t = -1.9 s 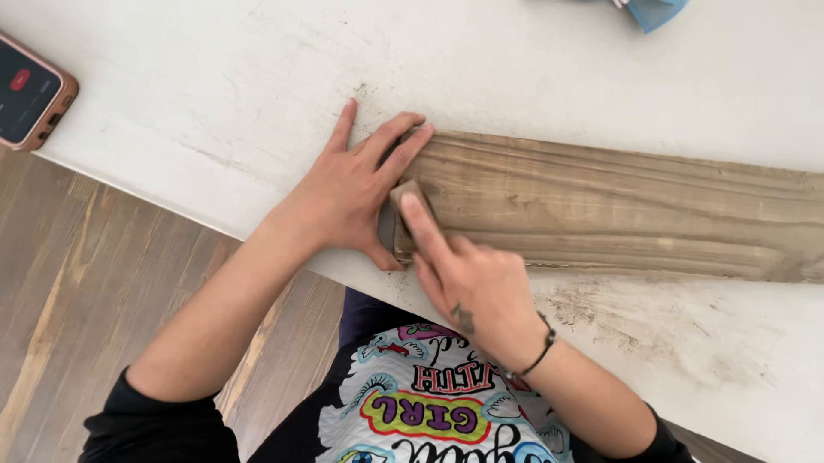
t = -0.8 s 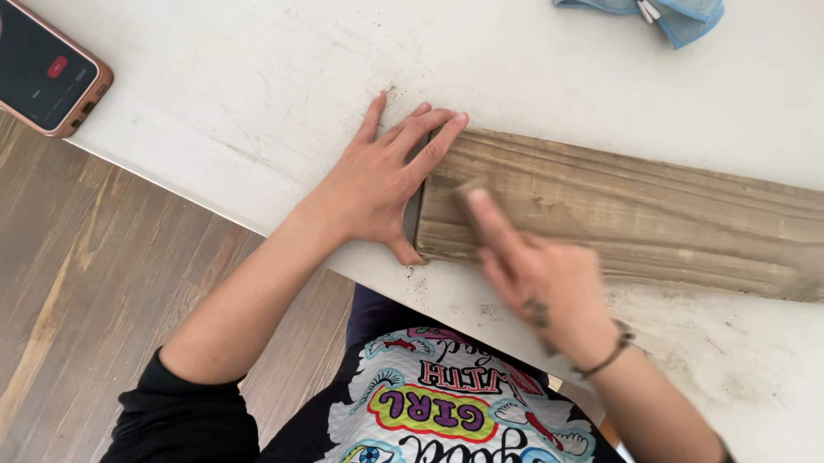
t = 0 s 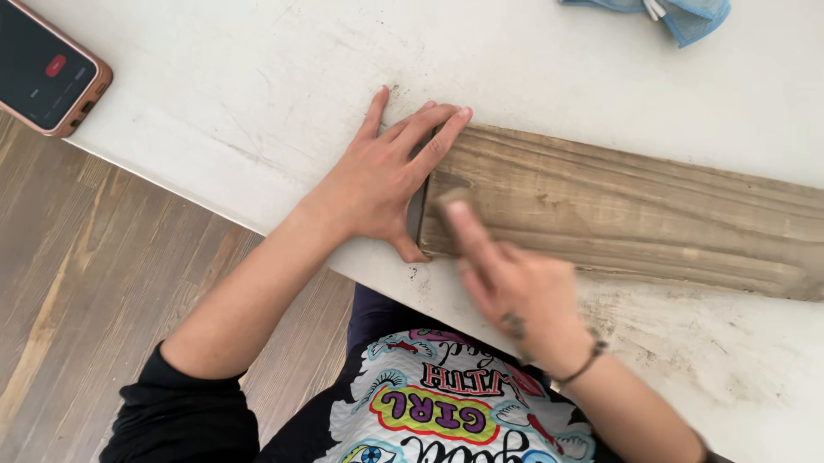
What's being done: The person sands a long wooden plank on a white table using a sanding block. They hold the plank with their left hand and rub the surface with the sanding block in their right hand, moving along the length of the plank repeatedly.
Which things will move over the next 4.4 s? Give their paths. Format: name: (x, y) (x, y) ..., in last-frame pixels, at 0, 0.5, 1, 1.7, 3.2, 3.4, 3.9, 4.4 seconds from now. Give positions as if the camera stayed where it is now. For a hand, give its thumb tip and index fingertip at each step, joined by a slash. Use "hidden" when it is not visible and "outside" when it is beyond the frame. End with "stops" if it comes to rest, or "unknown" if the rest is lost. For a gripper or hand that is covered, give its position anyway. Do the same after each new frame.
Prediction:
long wooden plank: (631, 212) (637, 211) (633, 211) (627, 212) (642, 222) (639, 222) (635, 226) (662, 221)
wooden sanding block: (484, 252) (458, 264) (527, 277) (503, 268) (553, 244) (551, 270) (561, 263) (554, 263)
dark red sandpaper: hidden hidden hidden (477, 246) (524, 221) (521, 252) (527, 243) (514, 241)
left hand: (415, 271)/(463, 113) (413, 269)/(466, 110) (418, 270)/(464, 113) (412, 270)/(464, 116) (471, 281)/(505, 134) (467, 273)/(494, 128) (462, 276)/(492, 134) (456, 280)/(504, 129)
right hand: (463, 262)/(457, 213) (443, 280)/(428, 232) (518, 299)/(478, 269) (498, 279)/(449, 257) (533, 251)/(534, 202) (536, 275)/(534, 232) (558, 281)/(573, 216) (517, 270)/(537, 201)

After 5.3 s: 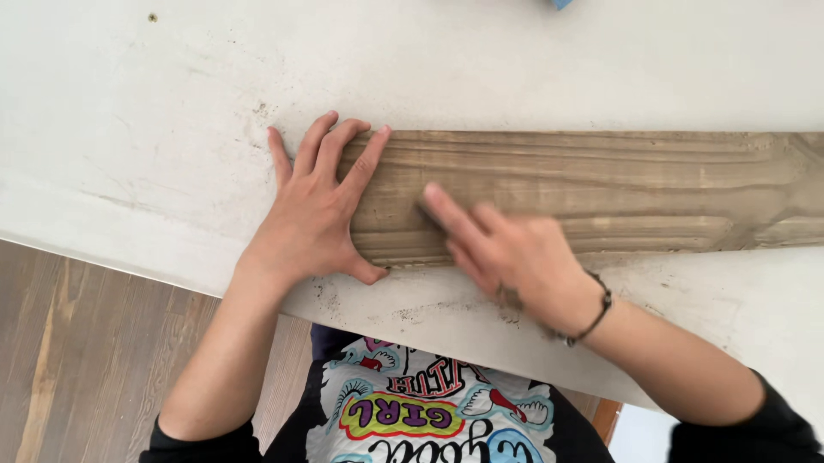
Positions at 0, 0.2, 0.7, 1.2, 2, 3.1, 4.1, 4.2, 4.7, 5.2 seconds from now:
long wooden plank: (586, 193) (588, 190) (614, 192) (598, 196) (594, 194) (576, 186) stops
wooden sanding block: (479, 251) (538, 233) (518, 197) (466, 198) (476, 187) (538, 233) (526, 236) (527, 236) (532, 242) (491, 241)
dark red sandpaper: hidden hidden (491, 171) (436, 166) (433, 151) (521, 220) (516, 232) (515, 232) (511, 224) (474, 227)
left hand: (379, 284)/(385, 131) (381, 285)/(386, 134) (382, 287)/(387, 134) (386, 288)/(385, 131) (389, 285)/(386, 129) (467, 229)/(534, 170) (496, 186)/(504, 199) (497, 189)/(506, 199) (431, 246)/(500, 112) (373, 273)/(395, 124)
right hand: (447, 245)/(429, 194) (506, 231)/(487, 177) (482, 171)/(472, 110) (429, 168)/(413, 105) (437, 164)/(417, 101) (522, 269)/(562, 205) (512, 261)/(528, 213) (512, 259)/(529, 212) (524, 264)/(533, 217) (472, 264)/(486, 217)

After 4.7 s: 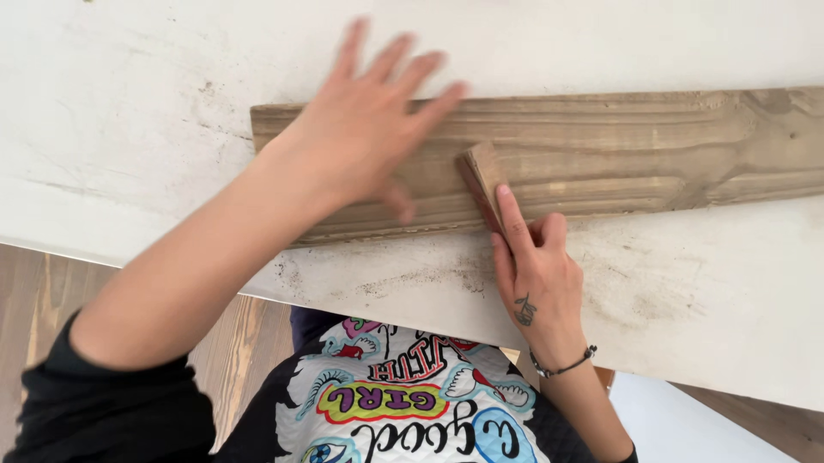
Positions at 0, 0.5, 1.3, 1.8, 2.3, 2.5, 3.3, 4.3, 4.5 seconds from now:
long wooden plank: (547, 157) (540, 157) (547, 156) (552, 156) (556, 156) (556, 156) (549, 163) (530, 163) (522, 161)
wooden sanding block: (505, 216) (463, 217) (436, 235) (502, 257) (548, 233) (484, 258) (474, 268) (497, 260) (454, 256)
dark red sandpaper: (483, 199) (446, 205) (422, 224) (473, 218) (521, 213) (458, 241) (455, 258) (477, 248) (441, 241)
left hand: (404, 225)/(463, 84) (349, 256)/(358, 102) (347, 256)/(357, 102) (346, 260)/(357, 104) (345, 262)/(355, 104) (342, 264)/(354, 104) (337, 266)/(344, 110) (324, 271)/(326, 109) (335, 261)/(340, 107)
right hand: (498, 239)/(504, 191) (447, 242)/(457, 194) (430, 264)/(424, 224) (497, 281)/(489, 246) (537, 251)/(542, 206) (472, 285)/(471, 245) (472, 291)/(462, 258) (493, 279)/(484, 246) (458, 270)/(428, 252)

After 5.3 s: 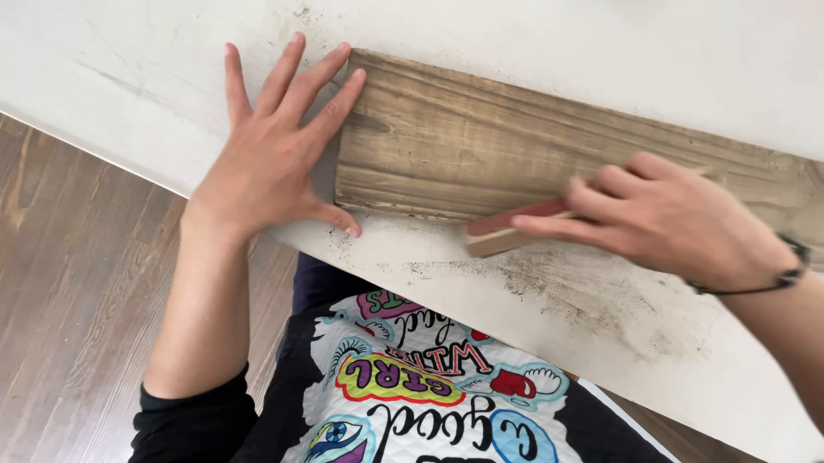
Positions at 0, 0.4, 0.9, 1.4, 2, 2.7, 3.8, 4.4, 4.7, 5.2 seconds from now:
long wooden plank: (579, 170) (580, 163) (576, 164) (591, 172) (591, 172) (592, 177) (609, 184) (618, 184) stops
wooden sanding block: (573, 216) (541, 216) (544, 213) (595, 243) (521, 271) (552, 214) (604, 178) (547, 168) (528, 149) (537, 151)
dark red sandpaper: (528, 215) (489, 213) (499, 204) (564, 229) (518, 264) (539, 192) (588, 162) (530, 151) (527, 131) (521, 135)
left hand: (361, 246)/(363, 73) (343, 239)/(368, 83) (357, 236)/(384, 86) (333, 236)/(360, 64) (535, 227)/(530, 207) (436, 236)/(507, 99) (420, 240)/(475, 87) (427, 238)/(475, 84) (425, 237)/(481, 85) (429, 241)/(485, 81)
right hand: (611, 201)/(516, 215) (567, 195)/(480, 216) (566, 194)/(499, 204) (622, 231)/(569, 226) (535, 286)/(531, 234) (539, 236)/(552, 193) (586, 185)/(611, 141) (534, 182)/(548, 135) (517, 167)/(524, 116) (520, 163)/(533, 108)

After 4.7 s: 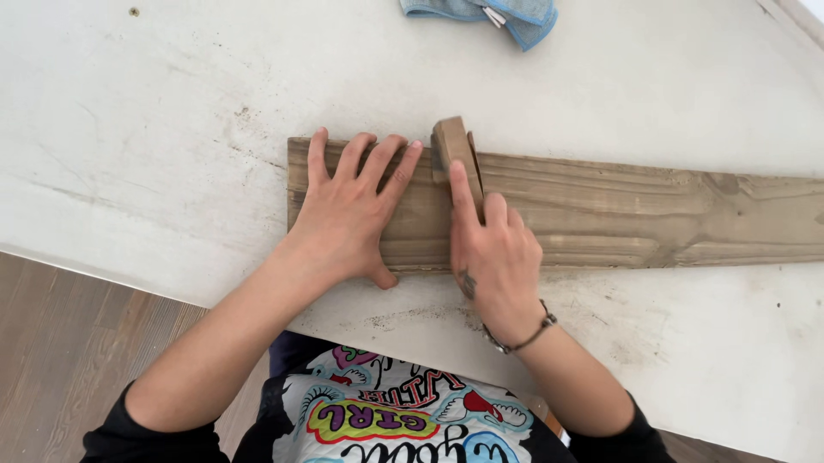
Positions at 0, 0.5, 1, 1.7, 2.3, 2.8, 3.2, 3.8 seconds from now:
wooden sanding block: (467, 193) (475, 195) (494, 177) (551, 196) (503, 242) (453, 261) (466, 275) (520, 283)
dark red sandpaper: (463, 177) (458, 182) (478, 162) (534, 190) (498, 225) (454, 235) (468, 247) (518, 254)
left hand: (388, 286)/(414, 144) (392, 290)/(416, 141) (378, 290)/(381, 130) (351, 291)/(356, 135) (363, 286)/(387, 134) (358, 288)/(389, 137) (361, 285)/(389, 138) (449, 288)/(457, 164)
right hand: (462, 210)/(457, 166) (464, 206)/(463, 158) (484, 189)/(476, 136) (543, 211)/(543, 167) (491, 255)/(505, 217) (441, 276)/(441, 239) (458, 286)/(457, 254) (544, 281)/(528, 236)

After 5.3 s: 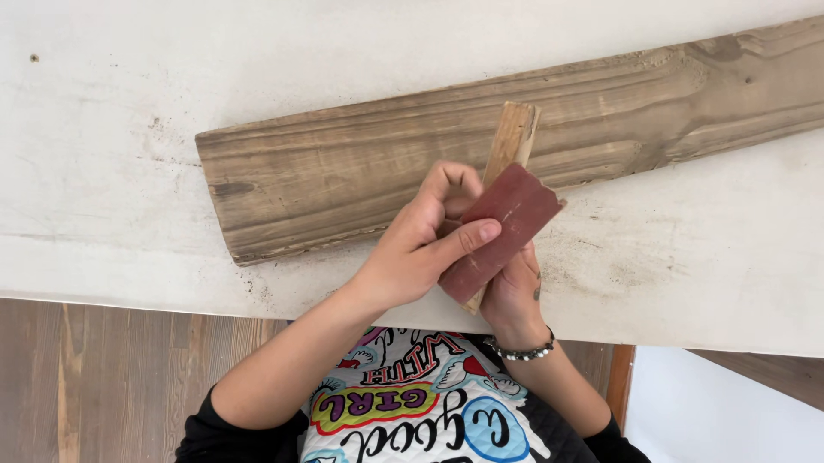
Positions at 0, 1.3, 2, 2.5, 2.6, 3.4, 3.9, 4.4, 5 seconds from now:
long wooden plank: (515, 138) (515, 138) (515, 138) (520, 141) (514, 141) (498, 154) (503, 155) (505, 153) (512, 150)
wooden sanding block: (497, 199) (473, 226) (497, 229) (506, 199) (505, 201) (542, 214) (510, 215) (495, 249) (524, 188)
dark red sandpaper: (501, 233) (472, 187) (488, 201) (491, 176) (485, 183) (526, 195) (494, 198) (474, 228) (505, 163)
left hand: (500, 225)/(487, 195) (504, 193)/(467, 119) (504, 246)/(487, 127) (392, 257)/(404, 108) (384, 261)/(398, 112) (427, 265)/(407, 106) (423, 266)/(411, 109) stops
right hand: (508, 225)/(489, 214) (498, 246)/(483, 193) (510, 240)/(500, 184) (497, 219)/(486, 169) (500, 222)/(487, 175) (528, 233)/(517, 190) (495, 230)/(485, 196) (493, 259)/(462, 234) (506, 210)/(493, 162)

